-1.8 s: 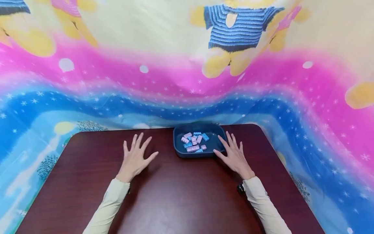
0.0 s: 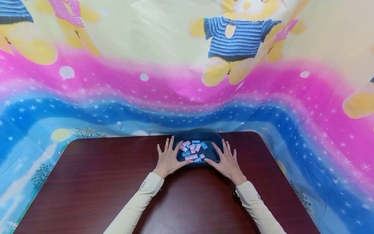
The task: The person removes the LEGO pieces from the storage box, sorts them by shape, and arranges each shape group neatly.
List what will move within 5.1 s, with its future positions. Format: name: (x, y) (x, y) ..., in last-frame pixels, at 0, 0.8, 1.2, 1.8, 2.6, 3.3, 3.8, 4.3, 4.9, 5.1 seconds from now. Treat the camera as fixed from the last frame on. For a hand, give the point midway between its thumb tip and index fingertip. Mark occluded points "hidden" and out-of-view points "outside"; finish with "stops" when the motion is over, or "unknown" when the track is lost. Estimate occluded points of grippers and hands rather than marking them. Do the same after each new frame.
dark teal plastic storage tray: (197, 150) (170, 170) (154, 183) (140, 195) stops
pink rectangular LEGO brick: (198, 148) (172, 167) (158, 179) (145, 190) stops
blue rectangular LEGO brick: (204, 146) (179, 164) (166, 176) (153, 186) stops
pink rectangular LEGO brick: (192, 150) (165, 170) (150, 184) (136, 195) stops
left hand: (188, 151) (157, 174) (140, 190) (124, 202) stops
right hand: (212, 152) (183, 173) (167, 188) (153, 201) (153, 197) (148, 189) stops

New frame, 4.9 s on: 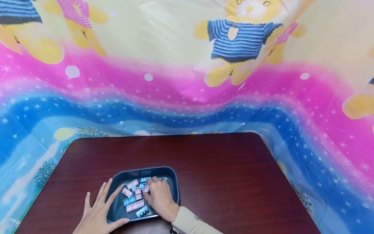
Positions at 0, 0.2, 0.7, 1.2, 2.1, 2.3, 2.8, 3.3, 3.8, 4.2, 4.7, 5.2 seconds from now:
pink rectangular LEGO brick: (146, 189) (148, 188) (150, 189) (151, 188) (166, 183) (170, 180) (185, 172) (188, 171) stops
right hand: (147, 188) (148, 189) (148, 187) (149, 187) (163, 185) (167, 181) (182, 173) (185, 173) (186, 172) (186, 172) (186, 169) (175, 167)

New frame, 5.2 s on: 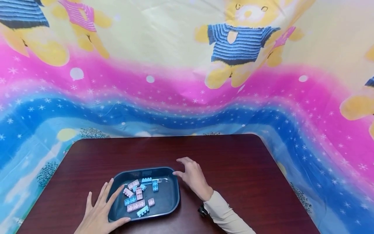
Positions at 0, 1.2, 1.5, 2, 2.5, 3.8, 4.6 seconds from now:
blue rectangular LEGO brick: (155, 186) (155, 185) (155, 185) (156, 185) (157, 182) (174, 172) (194, 168)
right hand: (176, 167) (154, 185) (154, 186) (154, 185) (156, 183) (173, 174) (193, 169)

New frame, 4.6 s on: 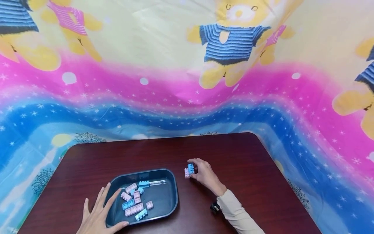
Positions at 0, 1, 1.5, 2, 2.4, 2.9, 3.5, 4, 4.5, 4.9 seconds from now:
right hand: (191, 170) (193, 174) (193, 174) (193, 169) (183, 169) (161, 178) (144, 189) (135, 197) (134, 202) (131, 204)

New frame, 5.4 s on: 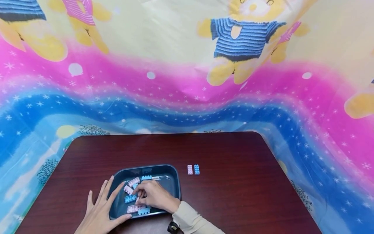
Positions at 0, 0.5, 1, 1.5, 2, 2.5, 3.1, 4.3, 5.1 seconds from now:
pink rectangular LEGO brick: (140, 196) (142, 194) (142, 191) (142, 191) (142, 192) (143, 192) (146, 191) (166, 180) (191, 168)
right hand: (135, 200) (138, 198) (139, 195) (140, 193) (140, 194) (140, 193) (144, 190) (164, 181) (190, 169)

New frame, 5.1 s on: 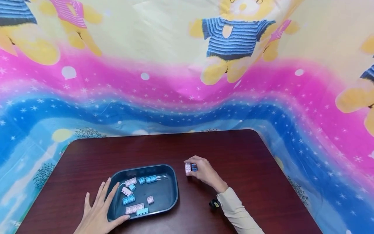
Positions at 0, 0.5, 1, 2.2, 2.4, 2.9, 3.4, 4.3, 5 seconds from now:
pink rectangular LEGO brick: (188, 168) (198, 167) stops
right hand: (187, 168) (198, 167) (200, 168) (200, 167) (199, 165) (188, 165) (172, 168) (142, 187) (129, 200)

